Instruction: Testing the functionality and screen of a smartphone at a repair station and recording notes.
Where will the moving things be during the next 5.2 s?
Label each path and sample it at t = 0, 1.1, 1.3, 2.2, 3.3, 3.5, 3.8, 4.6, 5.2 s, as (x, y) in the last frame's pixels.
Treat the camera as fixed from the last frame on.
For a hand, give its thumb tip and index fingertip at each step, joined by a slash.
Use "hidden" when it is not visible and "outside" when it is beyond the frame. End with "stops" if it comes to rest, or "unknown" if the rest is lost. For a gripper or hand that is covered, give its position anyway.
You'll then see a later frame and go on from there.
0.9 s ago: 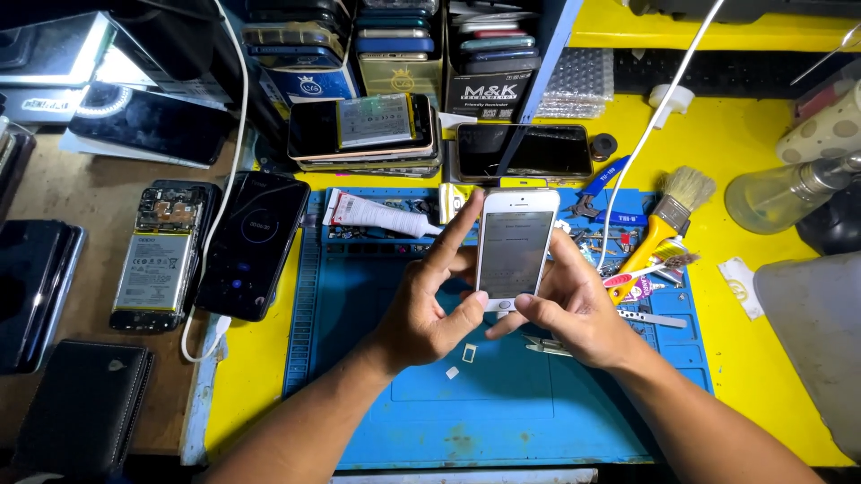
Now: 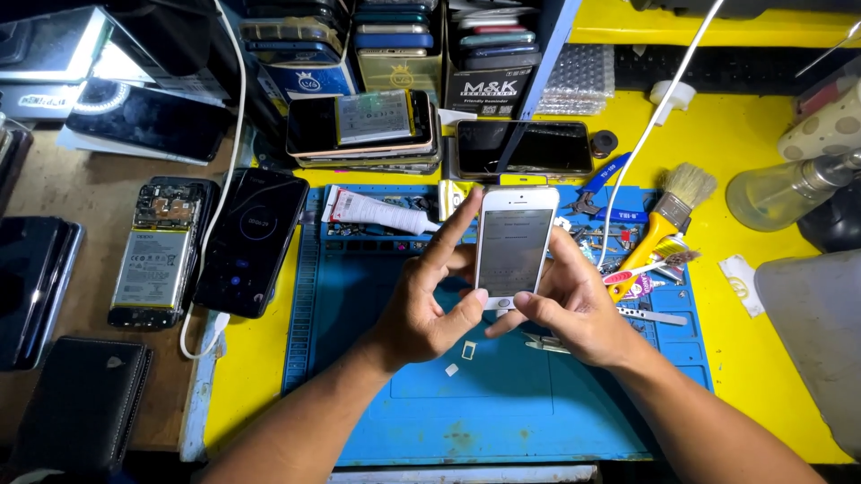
white iPhone: (515, 247) (511, 251) (512, 250) (511, 246) (496, 243) (497, 242) (495, 239) (496, 245) (502, 242)
left hand: (483, 294)/(474, 192) (485, 287)/(479, 195) (482, 284)/(477, 195) (480, 280)/(472, 196) (453, 252)/(466, 237) (454, 252)/(466, 235) (452, 252)/(461, 239) (456, 260)/(466, 229) (459, 267)/(472, 240)

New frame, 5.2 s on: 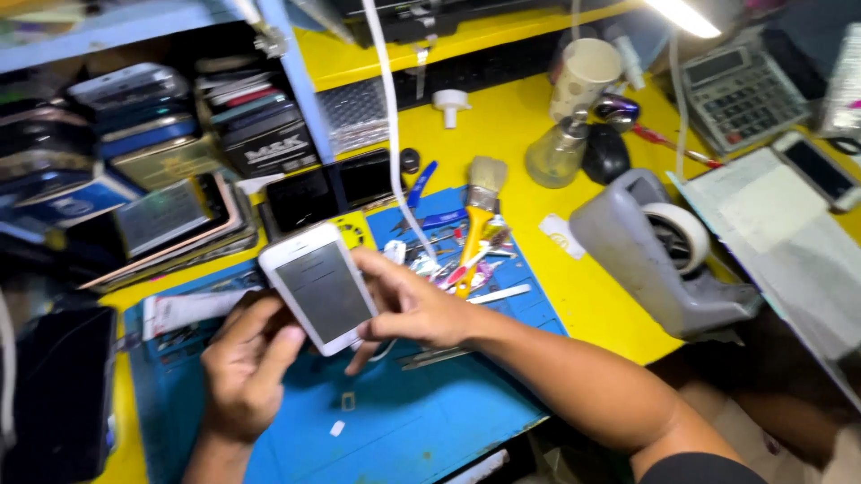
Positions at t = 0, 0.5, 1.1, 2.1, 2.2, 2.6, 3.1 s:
left hand: (291, 329)/(299, 296) (302, 329)/(302, 298) (300, 311)/(301, 293) stops

